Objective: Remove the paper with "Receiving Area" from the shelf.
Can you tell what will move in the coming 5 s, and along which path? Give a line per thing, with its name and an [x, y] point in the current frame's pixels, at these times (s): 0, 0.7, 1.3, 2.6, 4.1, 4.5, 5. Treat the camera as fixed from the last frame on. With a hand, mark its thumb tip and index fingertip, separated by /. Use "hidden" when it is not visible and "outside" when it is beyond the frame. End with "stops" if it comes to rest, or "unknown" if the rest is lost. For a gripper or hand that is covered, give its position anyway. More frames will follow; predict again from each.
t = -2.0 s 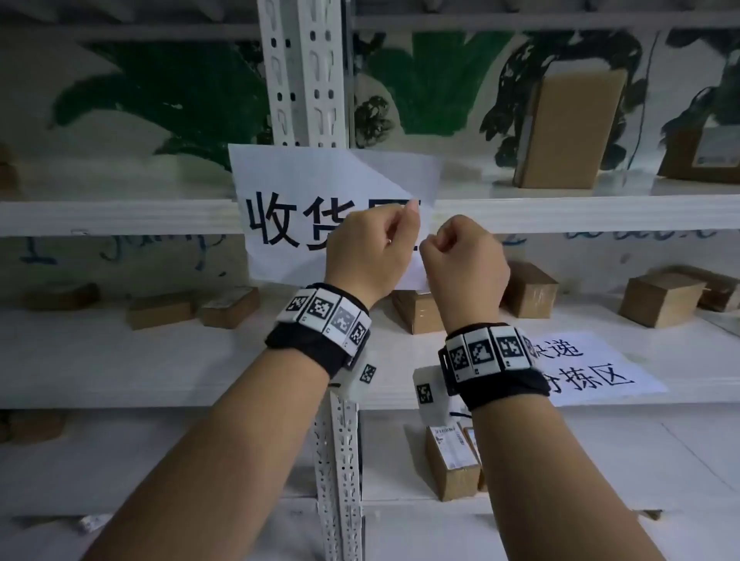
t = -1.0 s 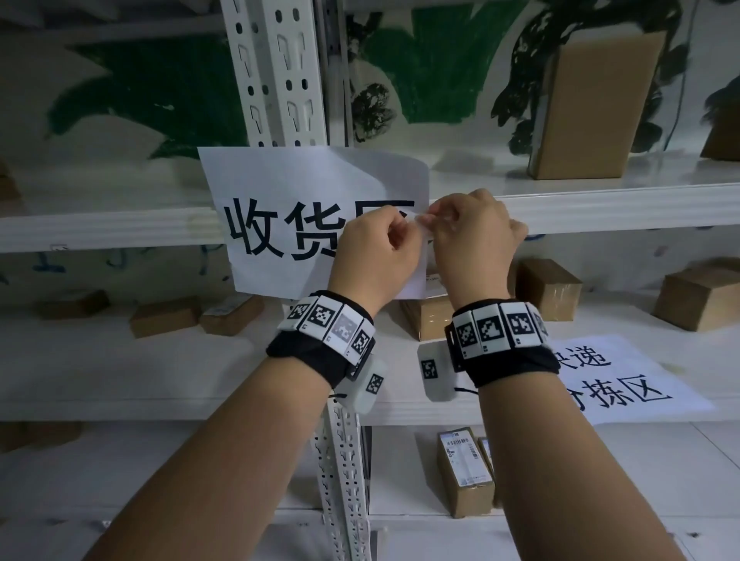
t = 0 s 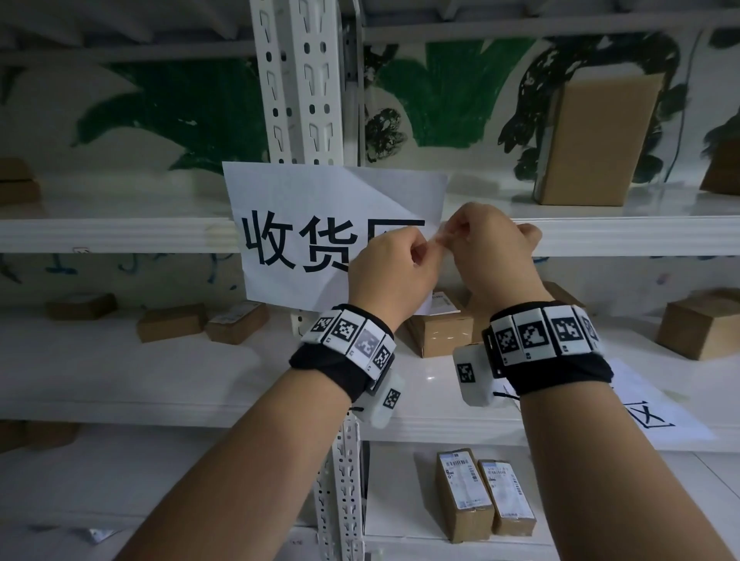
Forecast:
white paper sign reading 收货区 (Receiving Area): [334, 235] [333, 237] [333, 240] [106, 254] [107, 286] [49, 307] outside
left hand: [436, 241]/[422, 266] [430, 253]/[423, 267] [412, 243]/[418, 258] [211, 278]/[168, 246] [13, 306]/[11, 306] outside outside
right hand: [455, 234]/[447, 229] [444, 237]/[443, 238] [424, 252]/[432, 261] [184, 321]/[173, 284] [208, 269]/[213, 242] [146, 288]/[154, 262] outside

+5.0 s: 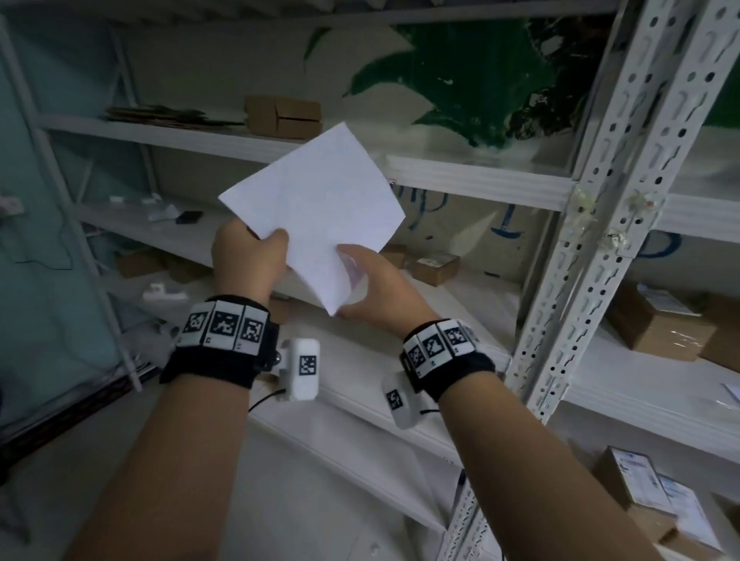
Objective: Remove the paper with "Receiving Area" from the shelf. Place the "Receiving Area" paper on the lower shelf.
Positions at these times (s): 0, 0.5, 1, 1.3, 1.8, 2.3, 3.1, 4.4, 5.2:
white paper sign reading 收货区 (Receiving Area): [317, 211] [294, 223] [364, 251] [382, 278] [403, 287] [408, 292] [398, 300] stops
left hand: [278, 234]/[285, 235] [305, 252]/[313, 273] [346, 295]/[358, 328] [352, 308]/[350, 311] [385, 299]/[373, 291] [396, 305]/[398, 302] [461, 264]/[457, 266] [615, 261]/[602, 272] [621, 219]/[627, 198]
right hand: [336, 312]/[344, 248] [330, 298]/[325, 269] [409, 290]/[409, 272] [435, 319]/[442, 301] [433, 311]/[435, 304] [440, 305]/[449, 303] [481, 283]/[491, 277] [657, 204]/[648, 202] [654, 208]/[642, 214]

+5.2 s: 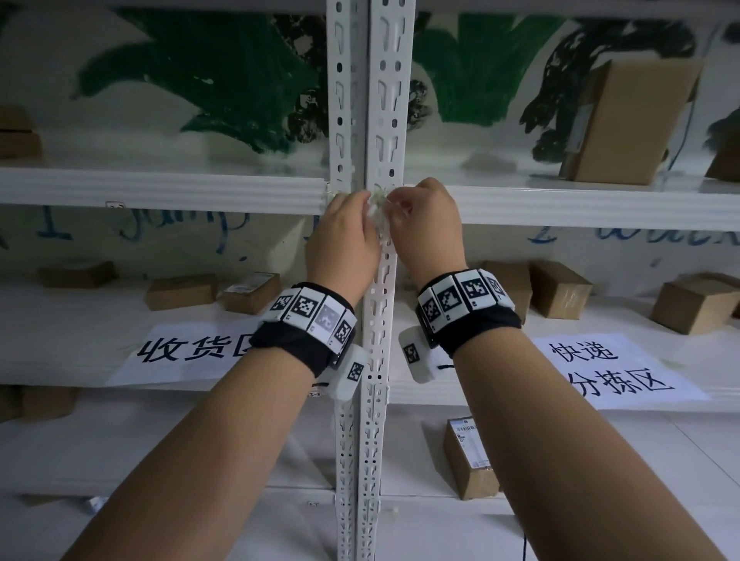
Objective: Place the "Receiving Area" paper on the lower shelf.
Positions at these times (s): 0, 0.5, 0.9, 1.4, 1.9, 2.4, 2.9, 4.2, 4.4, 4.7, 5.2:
small wad of clear tape: [379, 199] [383, 215] [390, 214] [308, 247] hidden hidden hidden hidden hidden hidden hidden
left hand: [366, 217]/[369, 194] [381, 218]/[381, 225] [380, 216]/[391, 218] [298, 242]/[304, 237] [314, 337]/[316, 338] [309, 348]/[316, 351] [380, 211]/[372, 202] [385, 242]/[376, 233] [375, 244]/[376, 229] [373, 245]/[373, 232] [356, 265]/[357, 255]
right hand: [394, 201]/[388, 208] [399, 210]/[388, 208] [407, 204]/[393, 200] [421, 205]/[393, 199] [422, 208]/[394, 200] [422, 210]/[390, 201] [421, 219]/[391, 199] [413, 218]/[388, 205] [393, 235]/[382, 222] [390, 261]/[379, 239] [361, 279]/[365, 279]

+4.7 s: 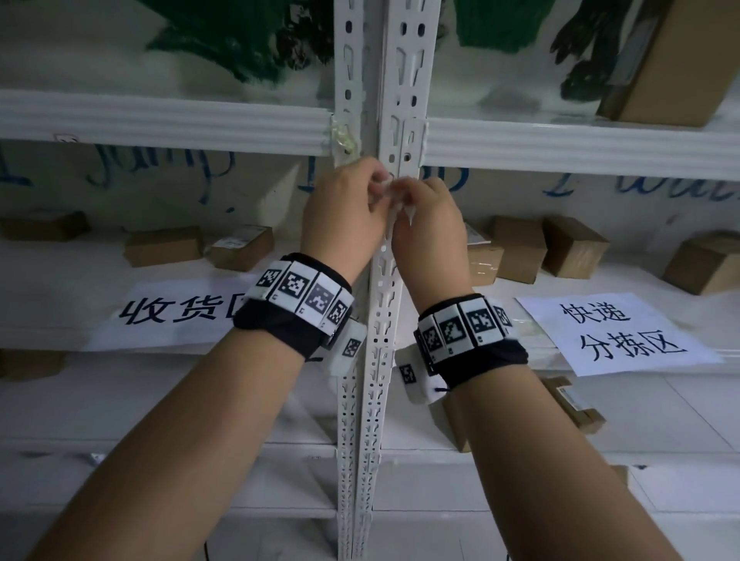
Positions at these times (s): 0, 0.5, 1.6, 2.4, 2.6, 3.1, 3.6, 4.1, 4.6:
small wad of clear tape: [387, 191] hidden hidden hidden [308, 269] [309, 265] hidden hidden hidden
crumpled yellowish tape strip: [345, 139] [345, 139] [345, 139] [344, 133] [348, 138] [351, 137] [354, 146] [353, 164] [353, 181]
left hand: [386, 194]/[387, 178] [367, 218]/[367, 205] [305, 309]/[310, 312] [301, 274]/[299, 274] [292, 270]/[304, 265] [301, 263]/[307, 262] [302, 271]/[300, 256] [304, 277]/[300, 262] [253, 230]/[268, 226]
right hand: [405, 214]/[393, 187] [372, 235]/[375, 234] [353, 275]/[350, 267] [345, 131]/[343, 109] [343, 135]/[343, 110] [339, 139]/[343, 115] [336, 148]/[350, 134] [330, 137]/[338, 119] [274, 216]/[279, 205]

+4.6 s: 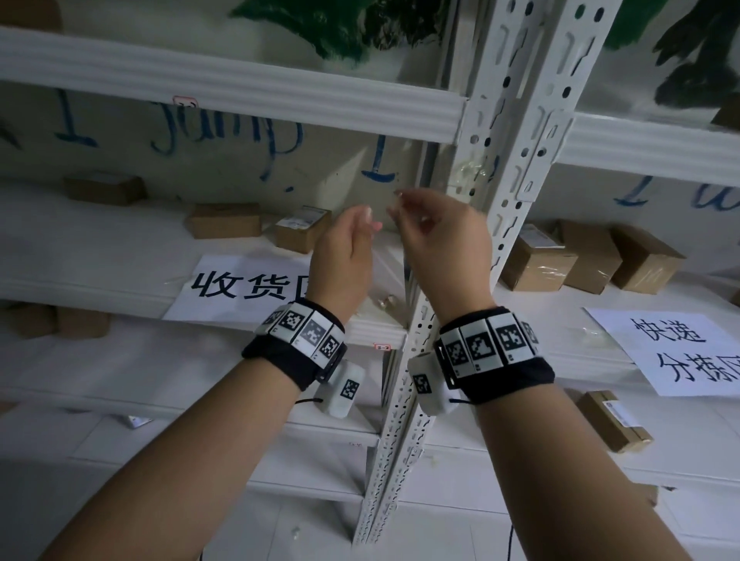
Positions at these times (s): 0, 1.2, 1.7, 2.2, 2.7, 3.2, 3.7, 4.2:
white paper sign reading 收货区 (Receiving Area): [245, 289] [256, 274] stops
crumpled yellowish tape strip: [468, 176] [468, 176] [468, 176] [465, 166] [464, 179] [447, 205] [395, 308] hidden
left hand: [364, 214]/[371, 210] [321, 316]/[315, 306] [392, 261]/[393, 249] [460, 175]/[463, 162] [455, 187]/[460, 167] [447, 200]/[444, 203] [395, 308]/[397, 311] [393, 318]/[398, 323]
right hand: [398, 201]/[399, 190] [369, 314]/[358, 301] [411, 249]/[399, 231] [485, 159]/[480, 151] [478, 185]/[480, 172] [465, 211]/[460, 215] [439, 268]/[446, 242] [493, 289]/[486, 274]

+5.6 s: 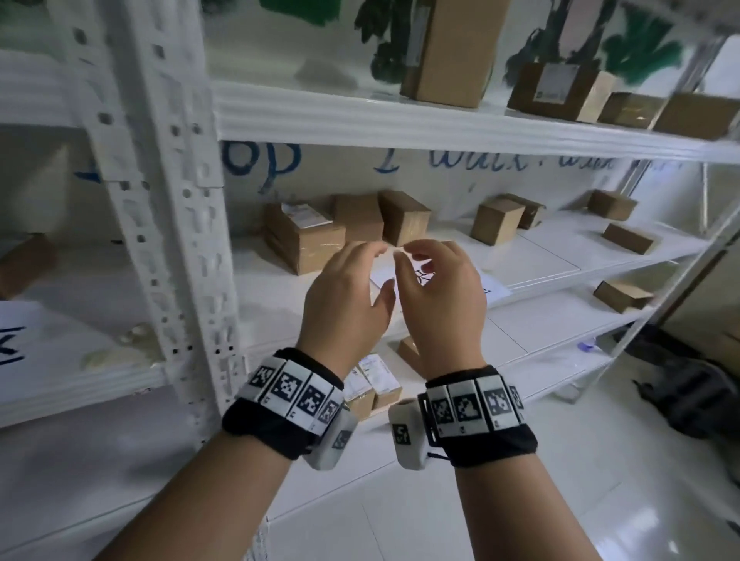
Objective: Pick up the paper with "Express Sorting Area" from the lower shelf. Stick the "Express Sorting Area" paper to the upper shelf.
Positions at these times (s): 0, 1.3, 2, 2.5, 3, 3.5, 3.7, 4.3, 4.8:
white paper sign reading 快递分拣区 (Express Sorting Area): [486, 287] [446, 265] [499, 258] [619, 236] [734, 212] [382, 306] [203, 272] outside outside
left hand: [391, 283]/[386, 248] [481, 271]/[489, 268] [487, 306]/[495, 300] [522, 300]/[499, 289] [556, 296]/[477, 270] [403, 296]/[341, 261] [324, 280]/[272, 241] [216, 186]/[195, 177] [173, 170]/[147, 158]
right hand: [402, 252]/[403, 245] [504, 246]/[498, 268] [513, 252]/[524, 257] [556, 238]/[558, 238] [596, 174]/[592, 190] [439, 233]/[468, 237] [414, 202]/[424, 200] [278, 163]/[298, 170] [242, 143]/[261, 144]

